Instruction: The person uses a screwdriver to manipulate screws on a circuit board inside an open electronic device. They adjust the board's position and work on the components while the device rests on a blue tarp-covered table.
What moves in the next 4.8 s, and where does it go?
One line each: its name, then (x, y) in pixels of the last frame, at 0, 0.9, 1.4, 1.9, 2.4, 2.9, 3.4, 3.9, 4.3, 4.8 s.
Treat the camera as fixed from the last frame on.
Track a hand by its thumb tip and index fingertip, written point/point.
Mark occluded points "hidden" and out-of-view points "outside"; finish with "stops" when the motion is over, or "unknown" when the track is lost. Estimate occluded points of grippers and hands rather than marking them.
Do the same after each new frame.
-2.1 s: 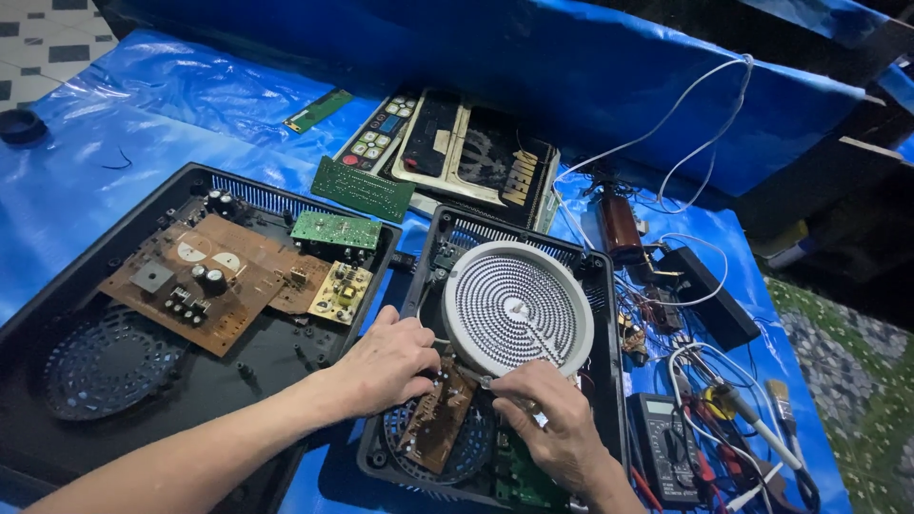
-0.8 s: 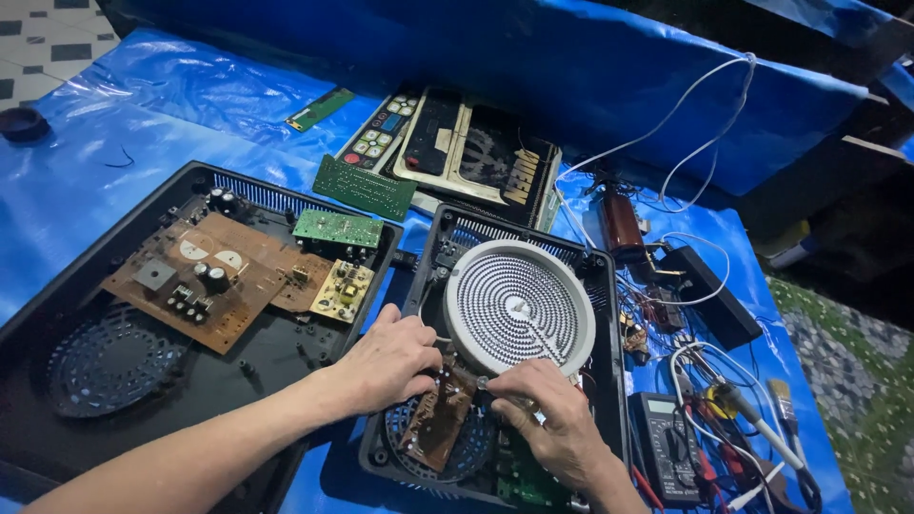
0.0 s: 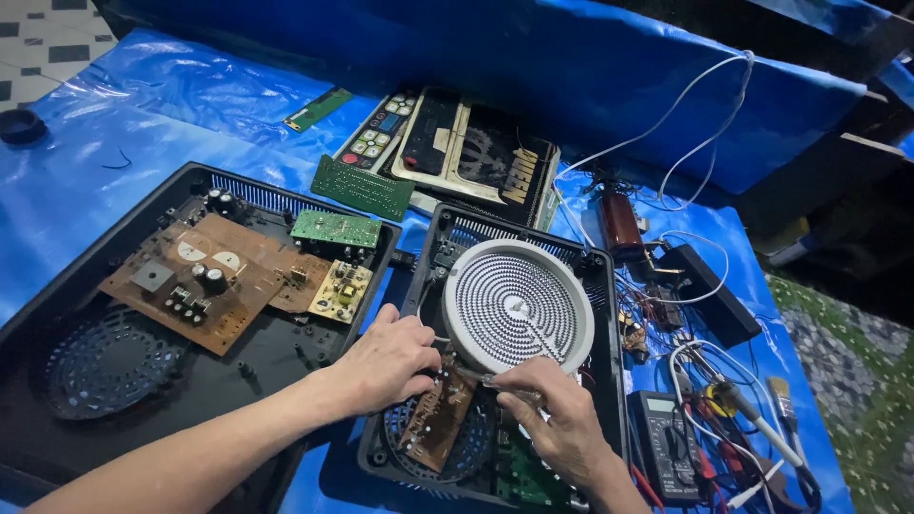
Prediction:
right hand: (502, 397)/(495, 382) (503, 395)/(498, 385) (511, 395)/(505, 388) (495, 404)/(494, 394) (505, 399)/(501, 395) (502, 399)/(499, 393) (510, 397)/(506, 395) (506, 413)/(500, 403) stops

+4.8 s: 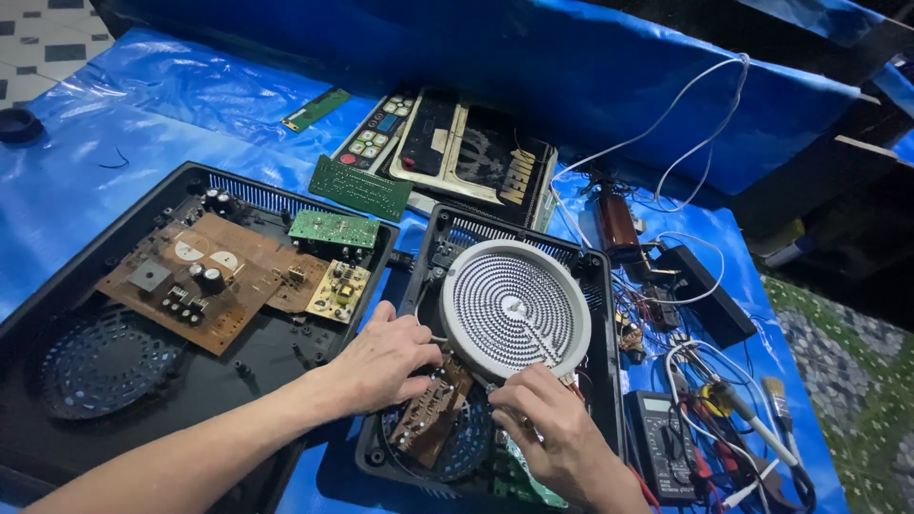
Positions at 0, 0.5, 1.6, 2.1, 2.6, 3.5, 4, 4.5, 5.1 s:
left hand: (428, 384)/(431, 363) (428, 385)/(428, 366) (428, 385)/(423, 368) (425, 380)/(407, 372) stops
right hand: (494, 413)/(493, 404) (493, 411)/(490, 402) (489, 412)/(487, 405) (480, 412)/(478, 394) (478, 409)/(478, 394) (487, 402)/(486, 389) (483, 404)/(482, 389) (486, 403)/(485, 391) (492, 404)/(492, 397)

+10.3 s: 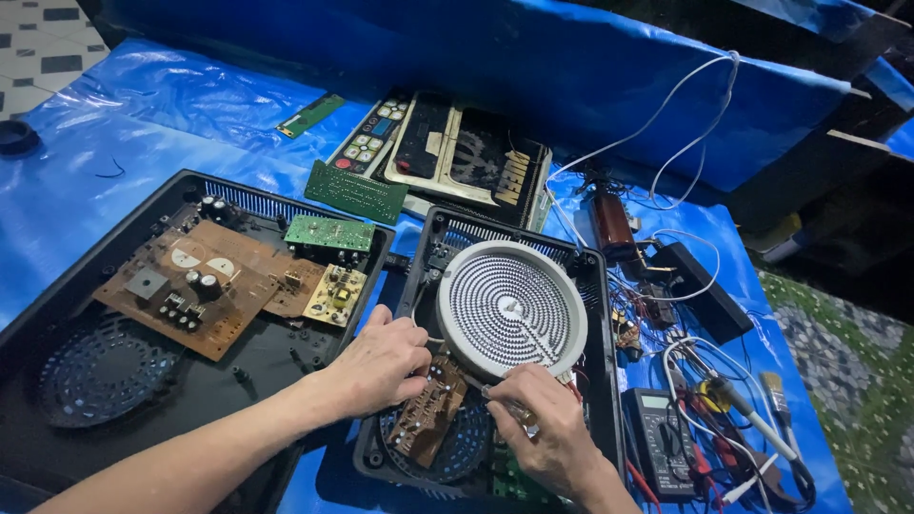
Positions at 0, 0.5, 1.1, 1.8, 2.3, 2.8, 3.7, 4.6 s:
left hand: (423, 379)/(406, 373) (423, 379)/(409, 373) (423, 376)/(410, 373) (423, 378)/(410, 373) (420, 381)/(408, 374) (419, 379)/(407, 375) (428, 386)/(415, 372) (429, 389)/(426, 369)

